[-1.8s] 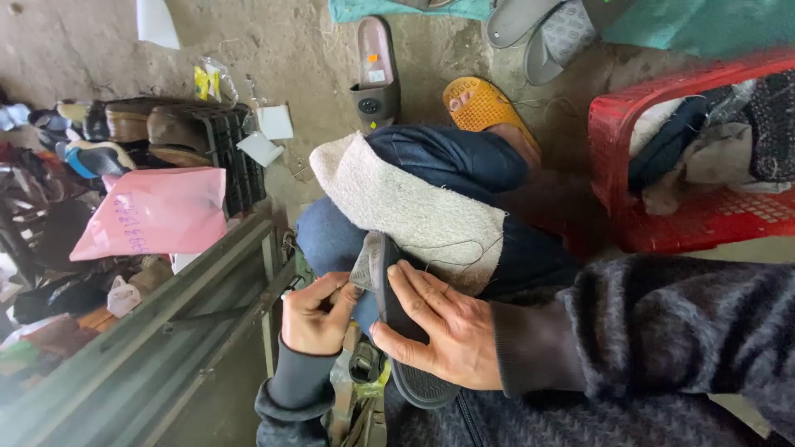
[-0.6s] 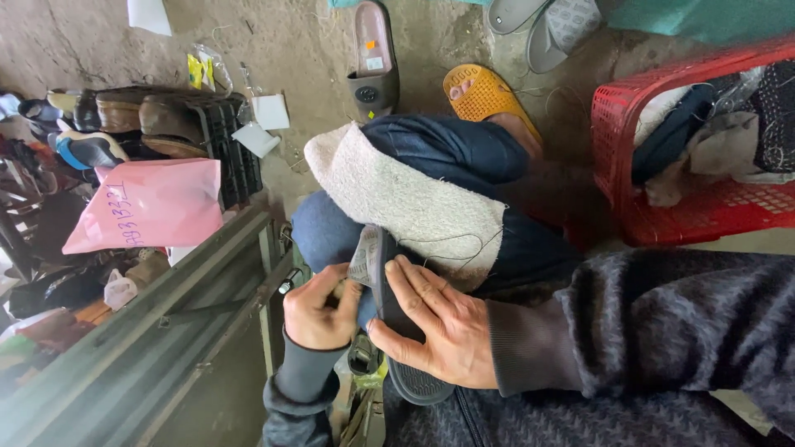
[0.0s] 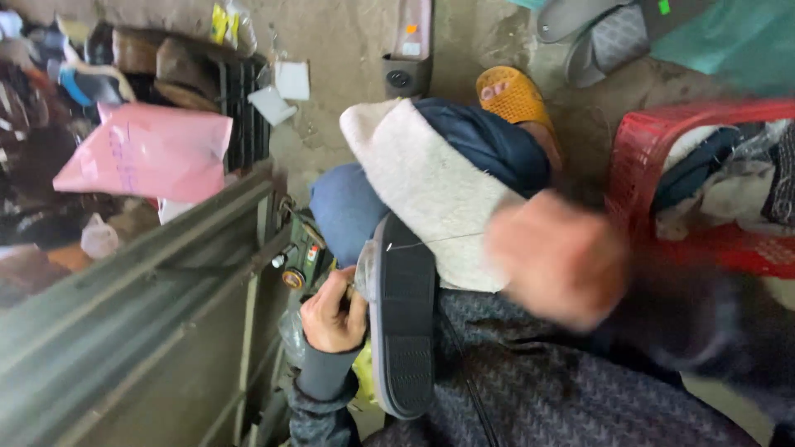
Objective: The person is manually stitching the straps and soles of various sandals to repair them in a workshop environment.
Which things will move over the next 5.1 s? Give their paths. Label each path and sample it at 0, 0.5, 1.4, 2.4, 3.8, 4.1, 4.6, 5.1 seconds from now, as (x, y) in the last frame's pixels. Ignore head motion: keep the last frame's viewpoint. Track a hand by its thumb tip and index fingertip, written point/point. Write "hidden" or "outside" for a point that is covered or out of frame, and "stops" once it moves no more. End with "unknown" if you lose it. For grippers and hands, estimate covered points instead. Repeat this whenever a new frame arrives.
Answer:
grey patterned slide sandal: (400, 315) (372, 347) (364, 364) (394, 321) (394, 384) (394, 384) (394, 384) (377, 331)
stitching awl: (349, 293) (360, 313) hidden (371, 303) (352, 354) (361, 357) (348, 342) (343, 373)
black sewing thread: (450, 238) (399, 271) (401, 252) (394, 261) (430, 237) (430, 239) (425, 245) (405, 266)
left hand: (358, 289)/(361, 275) (367, 296)/(356, 268) (371, 302)/(367, 267) (389, 291)/(368, 289) (369, 356)/(357, 340) (396, 358)/(373, 335) (362, 321)/(356, 304) (361, 361)/(364, 374)
right hand: (414, 227)/(407, 206) (412, 259)/(422, 264) (412, 262)/(394, 260) (421, 252)/(416, 261) (371, 330)/(361, 312) (358, 313)/(368, 310) (353, 320)/(356, 313) (407, 386)/(378, 313)

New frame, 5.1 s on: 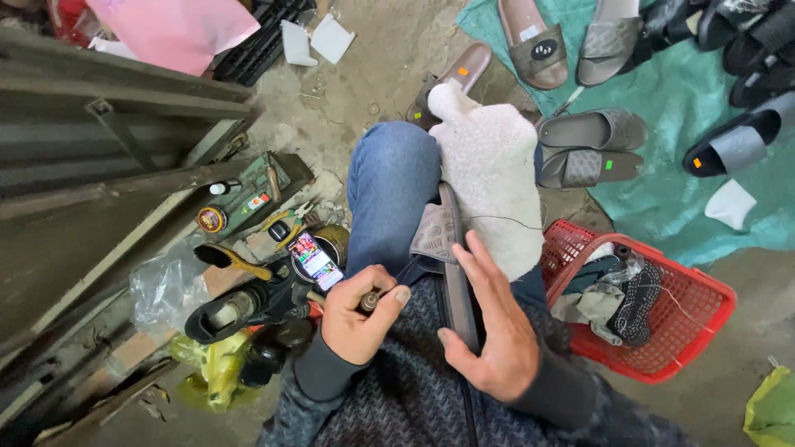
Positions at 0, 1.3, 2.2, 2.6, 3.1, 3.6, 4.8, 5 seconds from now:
grey patterned slide sandal: (452, 263) (490, 261) (461, 259) (449, 265) (451, 269) (466, 262) (489, 232) (461, 243)
stitching awl: (370, 299) (484, 350) (386, 229) (346, 250) (365, 279) (431, 299) (399, 212) (356, 241)
black sewing thread: (503, 219) (534, 226) (518, 227) (518, 227) (518, 227) (525, 227) (546, 211) (519, 204)
left hand: (402, 292)/(388, 308) (501, 335)/(515, 298) (402, 229)/(400, 195) (365, 252)/(365, 242) (391, 289)/(407, 272) (470, 292)/(478, 276) (440, 197)/(448, 209) (390, 224)/(397, 246)
right hand: (442, 328)/(455, 249) (534, 299)/(514, 294) (489, 295)/(476, 262) (459, 285)/(438, 277) (446, 296)/(446, 317) (512, 305)/(503, 295) (507, 277)/(516, 237) (500, 261)/(479, 232)

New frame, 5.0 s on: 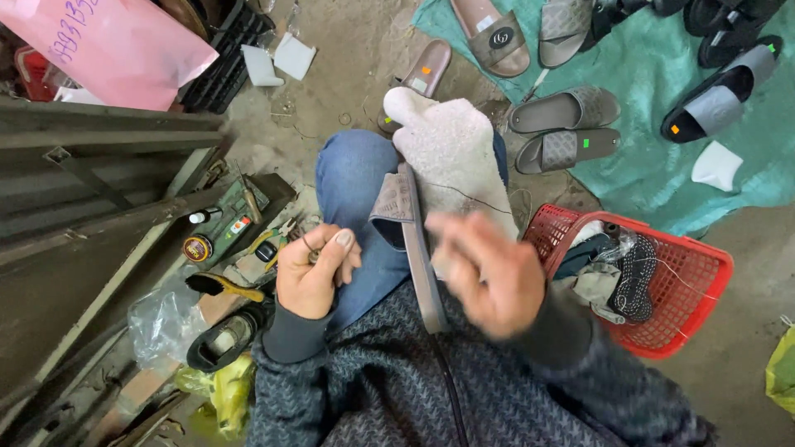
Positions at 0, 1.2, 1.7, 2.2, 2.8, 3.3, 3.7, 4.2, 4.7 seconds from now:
grey patterned slide sandal: (414, 242) (414, 242) (461, 234) (490, 229) (496, 232) (509, 226) (514, 222) (501, 236) (456, 252)
stitching awl: (314, 255) (368, 251) (330, 242) (433, 236) (429, 230) (439, 224) (450, 215) (398, 230) (358, 242)
black sewing thread: (466, 196) (468, 192) hidden hidden (531, 187) stops
left hand: (346, 232)/(357, 254) (395, 229)/(404, 248) (358, 229)/(333, 186) (411, 269)/(429, 234) (442, 244)/(454, 207) (453, 236)/(464, 201) (463, 230)/(479, 203) (422, 239)/(441, 219) (347, 253)/(361, 233)
right hand: (455, 256)/(432, 229) (661, 178)/(654, 176) (454, 286)/(492, 201) (486, 274)/(539, 207) (483, 270)/(534, 214) (502, 252)/(543, 211) (493, 261)/(549, 202) (491, 266)/(514, 202) (450, 260)/(441, 222)

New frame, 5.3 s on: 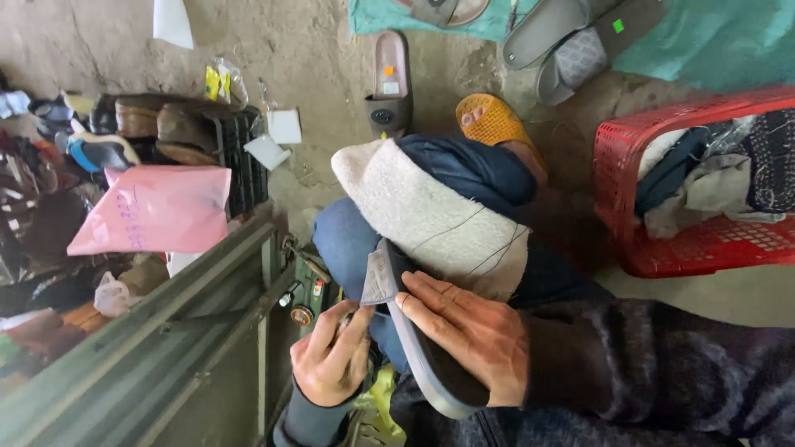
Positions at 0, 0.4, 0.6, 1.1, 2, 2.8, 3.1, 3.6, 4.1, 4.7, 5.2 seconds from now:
stitching awl: (348, 320) (347, 312) (362, 301) (366, 298) (351, 312) (353, 321) (363, 330) (369, 326) (375, 312) (374, 326) (367, 330)
black sewing thread: (467, 236) (467, 236) (467, 236) (467, 236) (467, 236) (442, 245) (445, 236) (387, 331) (407, 272) (396, 281) (393, 285)
left hand: (365, 333)/(371, 310) (350, 318)/(358, 315) (359, 314)/(356, 295) (365, 306)/(363, 299) (358, 321)/(358, 304) (363, 322)/(360, 312) (370, 325)/(369, 315) (368, 327)/(367, 310) (379, 318)/(374, 305) (403, 329)/(379, 312) (404, 334)/(368, 343)
right hand: (436, 314)/(399, 295) (424, 343)/(392, 324) (429, 337)/(401, 315) (427, 323)/(403, 305) (423, 338)/(395, 320) (436, 344)/(403, 323) (532, 183)/(530, 152) (440, 365)/(431, 374) (416, 280)/(394, 267) (421, 276)/(415, 278) (414, 290)/(411, 306)

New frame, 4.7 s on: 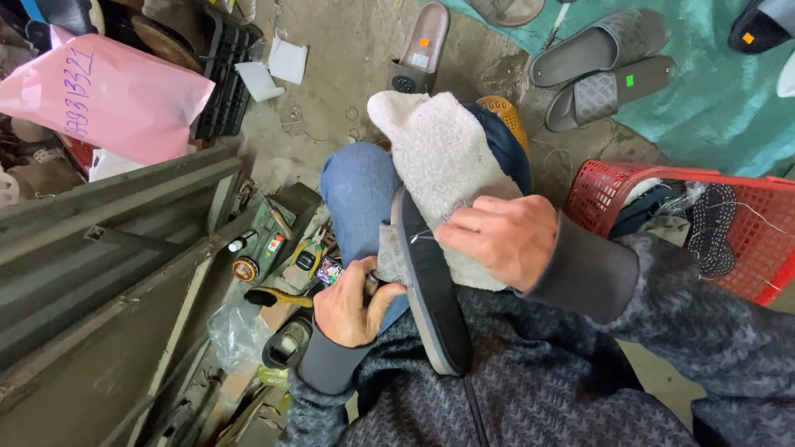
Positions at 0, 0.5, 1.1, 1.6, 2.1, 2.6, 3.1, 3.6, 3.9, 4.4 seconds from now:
grey patterned slide sandal: (422, 281) (426, 280) (407, 282) (407, 282) (407, 282) (407, 282) (407, 282) (407, 282) (416, 282) (471, 275)
stitching awl: (370, 282) (365, 283) (360, 301) (355, 314) (345, 323) (348, 308) (378, 318) (375, 316) (367, 299) (396, 285)
black sewing thread: (425, 235) (422, 238) (418, 242) (383, 278) (499, 222) (443, 240) hidden hidden hidden hidden
left hand: (401, 291)/(378, 269) (406, 295)/(360, 297) (385, 321)/(370, 318) (362, 332)/(357, 339) (363, 325)/(352, 337) (361, 283)/(370, 277) (392, 307)/(382, 333) (373, 299)/(364, 323) (357, 279)/(357, 279) (378, 260)/(380, 241)
right hand: (456, 234)/(444, 237) (443, 248)/(429, 265) (452, 223)/(439, 234) (468, 269)/(444, 261) (374, 293)/(352, 279) (457, 291)/(434, 261) (438, 270)/(453, 266) (443, 330)/(401, 322) (448, 331)/(411, 322) (474, 334)/(491, 256)

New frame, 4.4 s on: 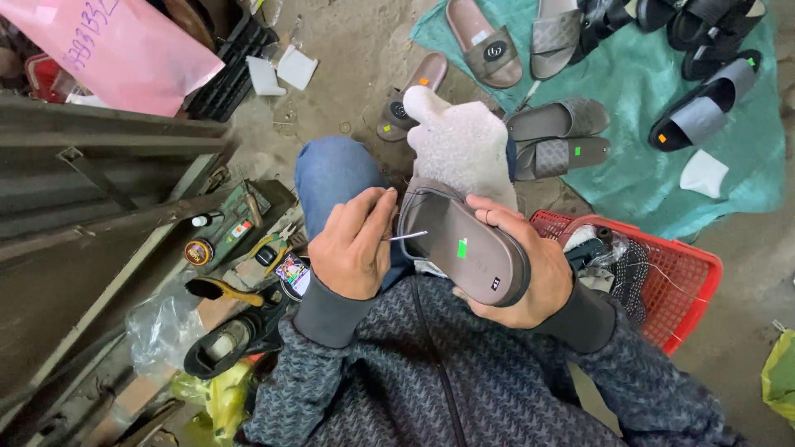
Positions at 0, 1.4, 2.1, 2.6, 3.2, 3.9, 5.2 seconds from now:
grey patterned slide sandal: (462, 241) (420, 237) (449, 229) (484, 231) (488, 230) (496, 229) (469, 242)
stitching awl: (397, 237) (349, 260) (317, 251) (444, 233) (427, 239) (430, 233) (394, 228)
black sewing thread: hidden (471, 195) (485, 200) (499, 203) stops
left hand: (386, 211)/(392, 195) (378, 250)/(391, 248) (325, 255)/(324, 232) (415, 276)/(431, 236) (437, 254)/(449, 215) (437, 247)/(456, 217) (385, 233)/(403, 224)
right hand: (458, 293)/(486, 218) (716, 153)/(714, 201) (440, 275)/(465, 206) (481, 278)/(528, 210) (482, 280)/(532, 215) (499, 263)/(526, 199) (471, 249)/(469, 219)

